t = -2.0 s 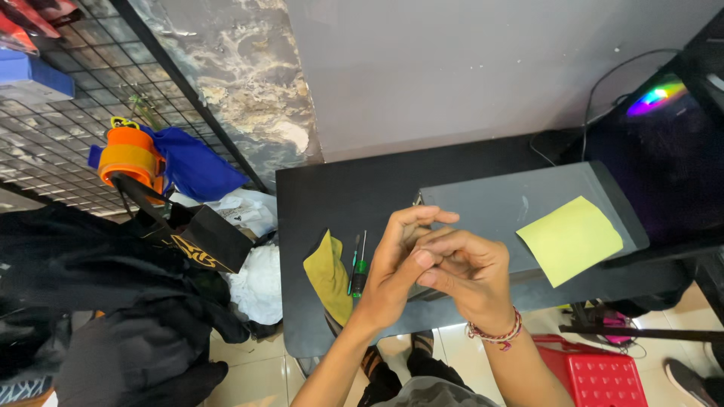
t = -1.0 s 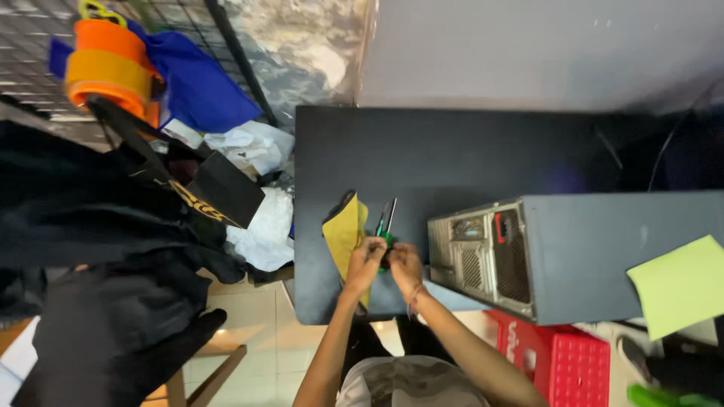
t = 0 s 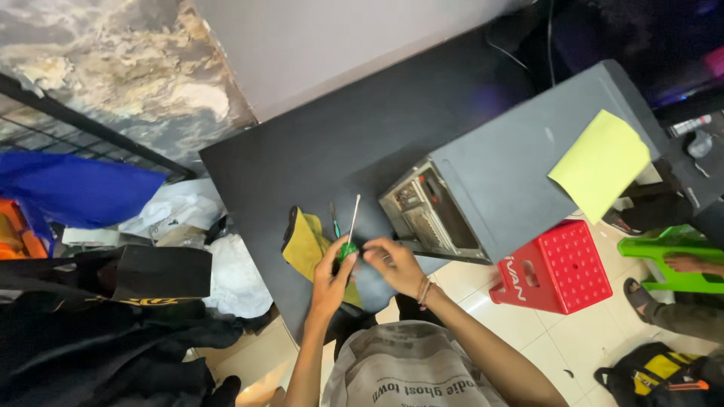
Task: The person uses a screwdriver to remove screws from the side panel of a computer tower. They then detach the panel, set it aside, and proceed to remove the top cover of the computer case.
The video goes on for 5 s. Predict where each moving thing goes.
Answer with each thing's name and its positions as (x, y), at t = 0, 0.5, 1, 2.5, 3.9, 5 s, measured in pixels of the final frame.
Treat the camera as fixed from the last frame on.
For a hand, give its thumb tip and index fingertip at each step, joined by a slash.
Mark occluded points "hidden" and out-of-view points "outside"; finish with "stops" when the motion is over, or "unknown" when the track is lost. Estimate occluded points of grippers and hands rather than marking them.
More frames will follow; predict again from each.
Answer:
green and black screwdriver: (348, 246) (397, 301) (404, 308) (409, 302) stops
left hand: (351, 256)/(350, 238) (400, 310)/(394, 284) (398, 326)/(378, 308) (400, 320)/(385, 301) (379, 320)/(382, 322) (389, 339)/(364, 303)
right hand: (366, 254)/(364, 245) (435, 263)/(415, 265) (460, 268)/(436, 267) (461, 263)/(439, 262) (439, 275)/(429, 263) (436, 278)/(432, 271)

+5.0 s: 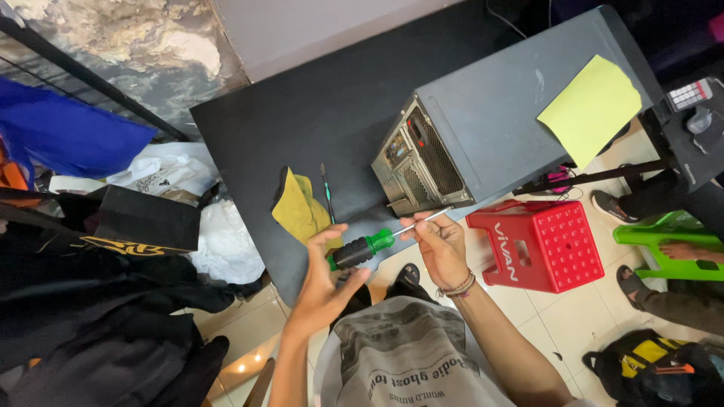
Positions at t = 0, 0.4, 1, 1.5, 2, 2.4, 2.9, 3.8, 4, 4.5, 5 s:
green and black screwdriver: (382, 239) (386, 238) (388, 241) (383, 238) (385, 239) (380, 235) (381, 232) (383, 239) (380, 245) (363, 270) (362, 276)
left hand: (364, 270)/(342, 237) (365, 272)/(336, 245) (371, 278)/(335, 243) (364, 270)/(338, 241) (358, 269)/(323, 245) (336, 238)/(334, 240) (351, 255)/(339, 237) (343, 251)/(351, 264) (337, 256)/(348, 274) (348, 291)/(337, 278) (349, 296)/(347, 284)
right hand: (418, 224)/(415, 218) (418, 227)/(414, 212) (417, 222)/(421, 225) (425, 221)/(421, 212) (448, 206)/(429, 194) (451, 207)/(439, 189) (449, 204)/(440, 190) (450, 206)/(439, 194) (443, 207)/(434, 195) (407, 219)/(400, 216) (411, 230)/(412, 243)

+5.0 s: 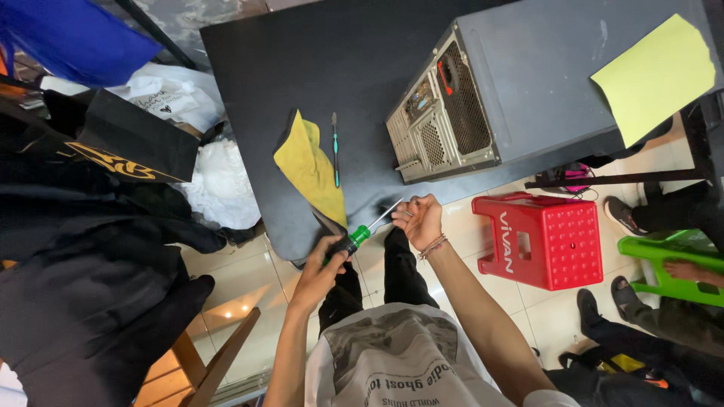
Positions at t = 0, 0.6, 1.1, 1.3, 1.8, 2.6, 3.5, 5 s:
green and black screwdriver: (361, 234) (362, 230) (360, 216) (362, 212) (362, 204) (362, 201) stops
left hand: (344, 252)/(344, 241) (347, 248)/(347, 236) (347, 232)/(345, 213) (348, 229)/(347, 210) (350, 221)/(346, 200) (351, 217)/(348, 198) (348, 205)/(340, 193) (337, 200)/(335, 195)
right hand: (418, 198)/(417, 211) (410, 204)/(406, 206) (398, 197)/(389, 190) (398, 192)/(390, 188) (398, 185)/(390, 183) (401, 187)/(393, 186) (402, 186)/(393, 185) (396, 183)/(391, 191)

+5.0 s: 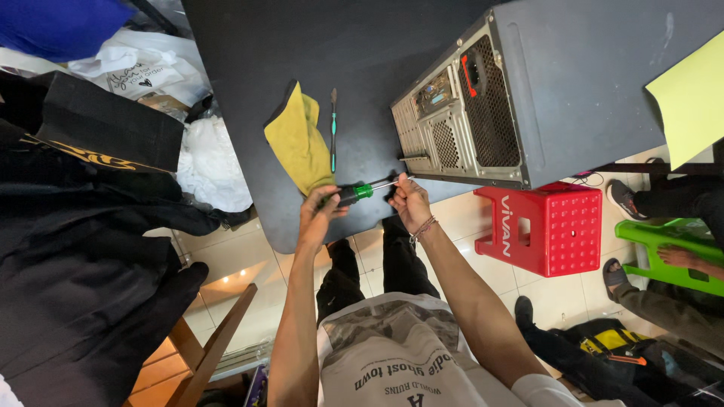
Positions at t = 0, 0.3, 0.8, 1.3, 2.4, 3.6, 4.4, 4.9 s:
green and black screwdriver: (364, 190) (364, 189) (363, 186) (362, 189) (364, 188) (363, 193) (339, 217) (307, 234)
left hand: (338, 195)/(336, 188) (331, 181)/(336, 186) (331, 178)/(344, 209) (337, 185)/(330, 193) (337, 185)/(343, 212) (349, 193)/(346, 202) (318, 220)/(321, 231) (287, 240)/(291, 248)
right hand: (401, 174)/(395, 183) (396, 176)/(388, 179) (393, 174)/(386, 177) (393, 174)/(389, 186) (412, 176)/(406, 171) (411, 176)/(408, 175) (393, 191)/(390, 193) (383, 192)/(376, 192)

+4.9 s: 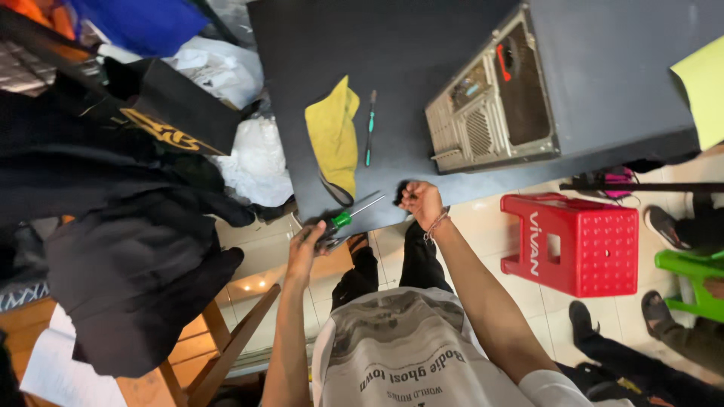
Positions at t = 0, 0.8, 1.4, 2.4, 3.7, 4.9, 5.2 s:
green and black screwdriver: (342, 219) (337, 235) (354, 229) (501, 195) (592, 178) (686, 178) (683, 211)
gray vented computer side panel: hidden hidden hidden (629, 134) (621, 132) (555, 218) (554, 242)
left hand: (323, 223)/(325, 232) (335, 253)/(337, 256) (363, 251)/(353, 247) (503, 173)/(487, 158) (537, 162)/(493, 141) (490, 271)/(485, 229) (484, 275)/(472, 236)
right hand: (414, 188)/(407, 187) (362, 181)/(358, 180) (379, 190)/(370, 195) (490, 194)/(501, 209) (571, 170)/(581, 159) (649, 175)/(627, 175) (644, 216)/(621, 194)

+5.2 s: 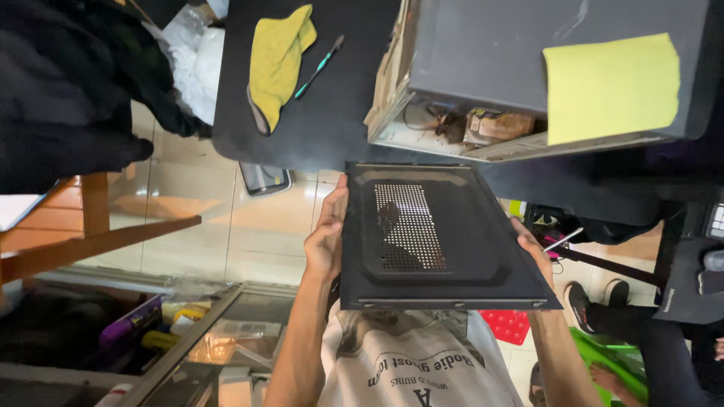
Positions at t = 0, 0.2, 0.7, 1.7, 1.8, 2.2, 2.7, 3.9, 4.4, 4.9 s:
green and black screwdriver: (552, 246) (535, 261) (444, 285) (353, 216) (342, 188) (310, 119) (312, 95) (294, 84) (270, 72) (270, 72)
gray vented computer side panel: (432, 235) (422, 251) (356, 264) (269, 227) (259, 215) (244, 178) (242, 163) (243, 153) (214, 184) (238, 165)
left hand: (340, 226)/(347, 188) (329, 253)/(331, 210) (266, 289)/(263, 249) (193, 259)/(202, 257) (184, 247)/(194, 245) (168, 214)/(179, 214) (164, 197)/(176, 196) (162, 177)/(174, 180) (137, 213)/(149, 214) (158, 187)/(169, 190)
right hand: (518, 240)/(511, 216) (506, 254)/(498, 229) (434, 265)/(429, 237) (366, 196)/(357, 184) (363, 169)/(354, 164) (330, 132)/(337, 110) (333, 118)/(347, 97) (330, 111)/(334, 112) (283, 122)/(272, 106) (300, 113)/(287, 77)

